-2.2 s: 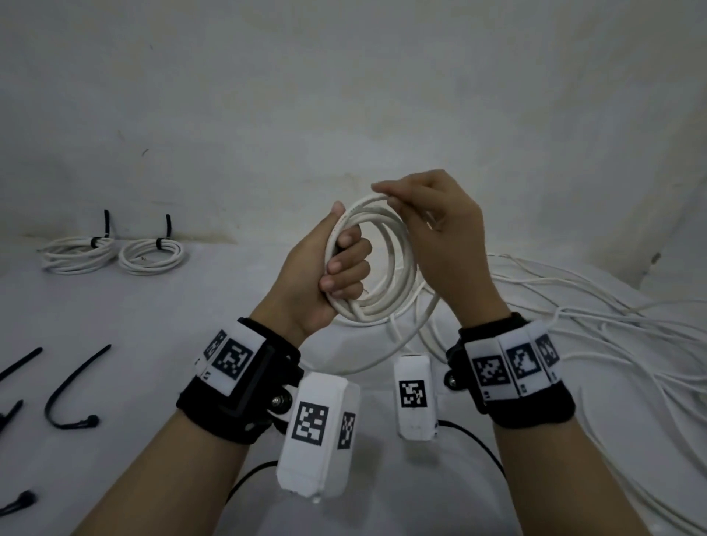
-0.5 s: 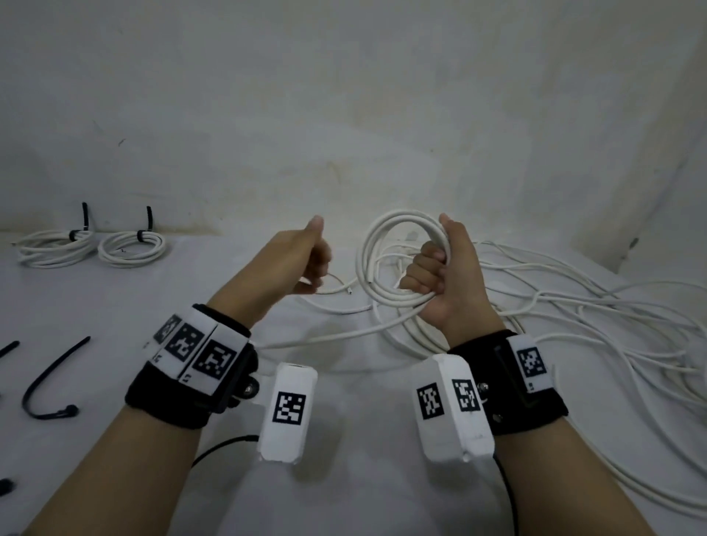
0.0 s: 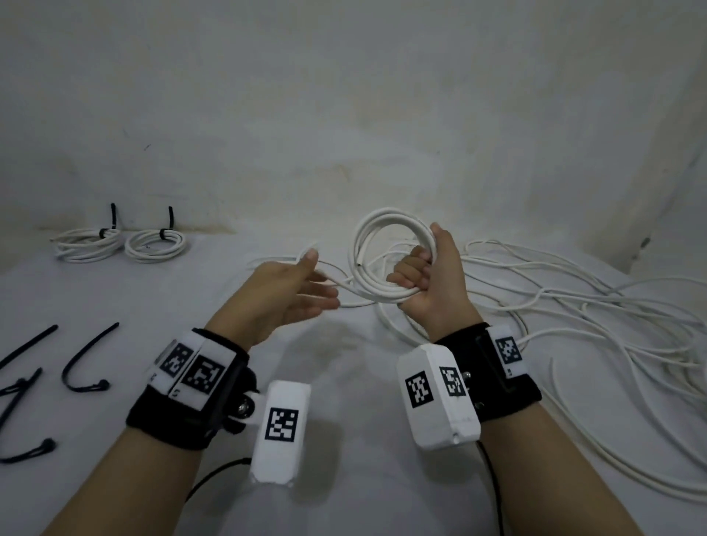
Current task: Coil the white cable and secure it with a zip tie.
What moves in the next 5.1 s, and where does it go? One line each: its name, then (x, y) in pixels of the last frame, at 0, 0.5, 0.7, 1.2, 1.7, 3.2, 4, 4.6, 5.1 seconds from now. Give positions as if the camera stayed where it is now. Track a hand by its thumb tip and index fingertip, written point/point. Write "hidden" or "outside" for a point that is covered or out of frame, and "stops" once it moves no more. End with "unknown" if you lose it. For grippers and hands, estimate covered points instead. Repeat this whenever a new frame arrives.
white cable: (391, 255) (376, 268) (365, 274) (352, 279) (334, 295) (341, 277) (372, 266) (379, 265) (370, 268)
left hand: (317, 249)/(330, 279) (318, 247)/(322, 259) (322, 251)/(332, 253) (368, 225)/(353, 254) (365, 251)/(347, 270) (306, 229)/(317, 266) (309, 251)/(335, 289) (325, 281)/(322, 276) (322, 265)/(329, 244)
right hand: (430, 224)/(429, 260) (415, 230)/(414, 266) (401, 232)/(403, 270) (385, 228)/(392, 269) (363, 231)/(338, 220) (396, 219)/(350, 264) (413, 223)/(413, 268) (430, 236)/(418, 274) (425, 240)/(408, 278)

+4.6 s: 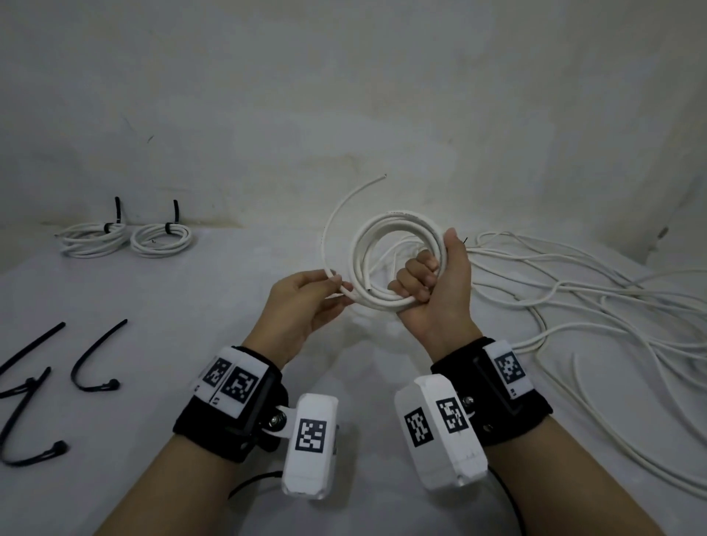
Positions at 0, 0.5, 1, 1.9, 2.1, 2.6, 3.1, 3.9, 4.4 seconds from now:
white cable: (395, 260) (387, 262) (375, 272) (341, 287) (347, 294) (353, 293) (355, 302) (339, 303) (334, 309)
left hand: (339, 277)/(335, 271) (337, 259)/(344, 238) (325, 253)/(357, 250) (300, 239)/(315, 267) (315, 240)/(323, 274) (320, 238)/(340, 261) (347, 255)/(348, 252) (321, 239)/(333, 267) (312, 245)/(322, 276)
right hand: (450, 229)/(439, 269) (444, 233)/(427, 272) (424, 237)/(412, 281) (363, 257)/(374, 246) (359, 274)/(371, 223) (361, 275)/(357, 263) (364, 254)/(350, 256) (361, 224)/(361, 275) (354, 238)/(355, 283)

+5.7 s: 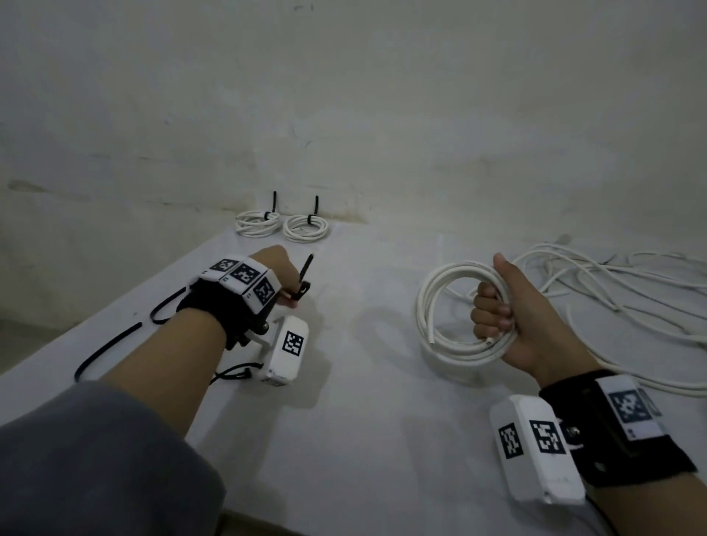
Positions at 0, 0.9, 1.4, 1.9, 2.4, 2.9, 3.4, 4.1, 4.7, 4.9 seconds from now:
white cable: (465, 314) (479, 301) (492, 296) (481, 301) (480, 305) (477, 319) (479, 318) (470, 325) stops
black zip tie: (304, 276) (491, 288) (513, 268) (514, 234) (501, 241) (500, 260) (492, 270) (483, 286) stops
left hand: (297, 289)/(294, 288) (474, 292)/(467, 284) (491, 283)/(499, 286) (509, 258)/(475, 235) (486, 250)/(481, 254) (491, 268)/(472, 274) (482, 270)/(476, 277) (487, 284)/(472, 289) stops
right hand: (494, 251)/(492, 292) (516, 240)/(491, 275) (526, 243)/(518, 272) (509, 241)/(502, 268) (503, 247)/(490, 271) (503, 259)/(488, 261) (497, 270)/(506, 262) (477, 283)/(485, 284) (482, 280)/(486, 275) (477, 281)/(484, 276)

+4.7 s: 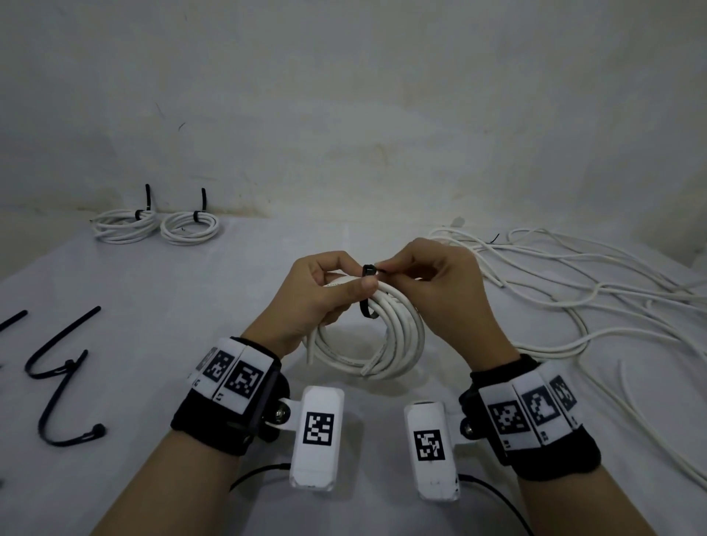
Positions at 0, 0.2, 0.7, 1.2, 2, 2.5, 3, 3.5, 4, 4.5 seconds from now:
white cable: (367, 326) (367, 329) (364, 331) (358, 333) (364, 332) (357, 299) (377, 279) (357, 290) (362, 296) (386, 332)
black zip tie: (369, 287) (370, 292) (367, 293) (366, 304) (371, 294) (341, 235) (370, 214) (361, 221) (356, 228) (395, 266)
left hand: (375, 282)/(362, 291) (378, 284)/(364, 293) (386, 284)/(360, 294) (381, 295)/(364, 287) (384, 283)/(375, 271) (338, 240)/(337, 245) (337, 252)/(354, 255) (319, 259)/(338, 255) (349, 249)/(364, 234) (376, 273)/(399, 262)
right hand: (377, 276)/(379, 271) (371, 278)/(376, 274) (379, 272)/(373, 266) (373, 277)/(379, 278) (382, 261)/(390, 271) (360, 284)/(361, 236) (404, 252)/(395, 225) (385, 266)/(366, 233) (385, 264)/(366, 241) (395, 255)/(396, 257)

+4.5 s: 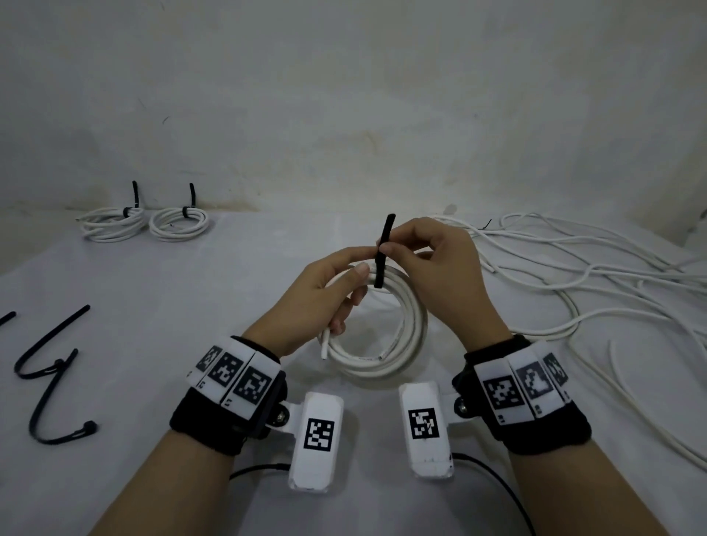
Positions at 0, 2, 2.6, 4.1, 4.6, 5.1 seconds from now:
white cable: (376, 319) (248, 225) (249, 224) (244, 225) stops
black zip tie: (382, 253) (253, 198) stops
white cable: hidden (406, 225) (406, 225) (409, 255) (411, 271) (410, 251)
left hand: (364, 261)/(387, 249) (240, 195)/(237, 221) (264, 242)/(228, 220) (352, 283)/(341, 309) (333, 311)/(331, 324) (314, 250)/(313, 263)
right hand: (383, 242)/(383, 244) (335, 273)/(329, 264) (333, 274)/(328, 266) (416, 270)/(412, 258) (428, 311)/(439, 300) (493, 290)/(502, 287)

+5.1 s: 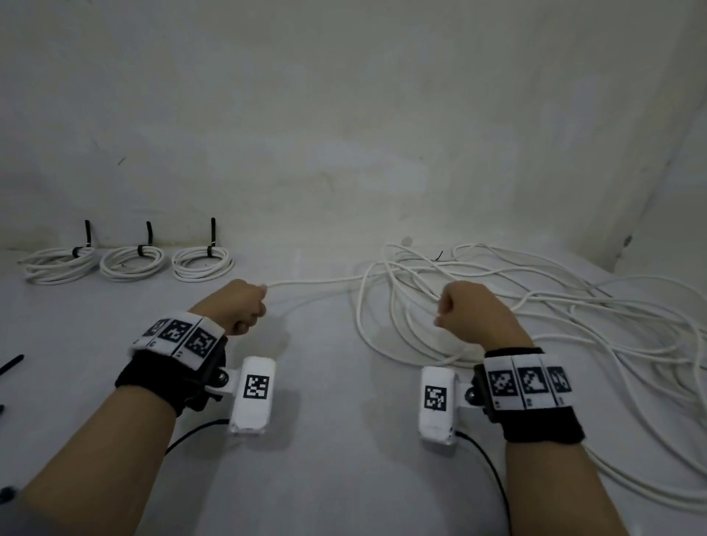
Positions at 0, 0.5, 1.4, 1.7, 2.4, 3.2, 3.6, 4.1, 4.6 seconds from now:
white cable: (362, 285) (363, 287) (301, 204) (281, 219) (281, 287) (325, 260) (331, 259) (293, 230) (250, 216)
left hand: (266, 288)/(263, 301) (287, 293)/(277, 300) (216, 242)/(230, 255) (194, 233)/(206, 250) (235, 234)/(245, 256) (297, 238)/(303, 271) (293, 225)/(292, 262) (244, 208)/(250, 231) (180, 207)/(190, 224)
right hand: (437, 320)/(444, 318) (322, 294)/(308, 267) (362, 218)/(359, 215) (344, 250)/(337, 245) (301, 295)/(290, 297) (344, 229)/(337, 213) (338, 230)/(324, 226) (373, 234)/(366, 242) (404, 236)/(397, 232)

